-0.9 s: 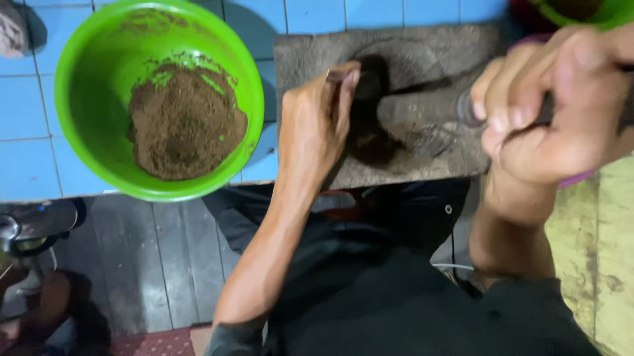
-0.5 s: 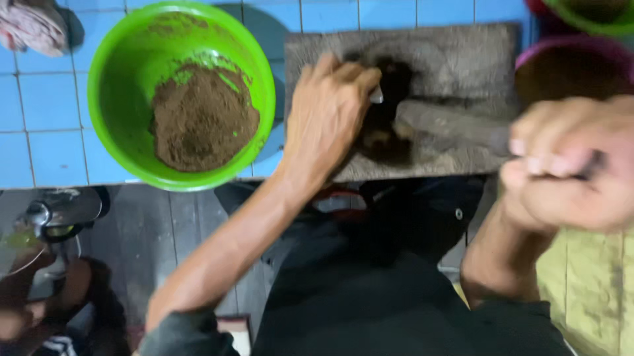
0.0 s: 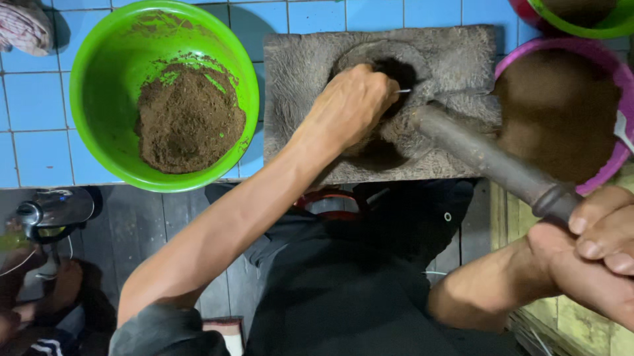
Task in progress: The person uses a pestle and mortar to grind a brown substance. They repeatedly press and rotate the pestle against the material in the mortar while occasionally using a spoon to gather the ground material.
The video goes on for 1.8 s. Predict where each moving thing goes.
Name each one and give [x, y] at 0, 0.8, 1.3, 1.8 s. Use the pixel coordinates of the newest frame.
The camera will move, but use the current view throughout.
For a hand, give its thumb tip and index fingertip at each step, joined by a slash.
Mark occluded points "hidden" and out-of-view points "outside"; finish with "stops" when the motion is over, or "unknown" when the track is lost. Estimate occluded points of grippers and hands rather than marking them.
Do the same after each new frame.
small metal spoon: [402, 91] [397, 69] [400, 104] [392, 79]
left hand: [383, 86]/[378, 107] [370, 74]/[365, 87] [365, 105]/[379, 117] [374, 87]/[367, 103]
right hand: outside/[614, 257] outside/[605, 264] outside/[601, 259] [632, 320]/[595, 260]

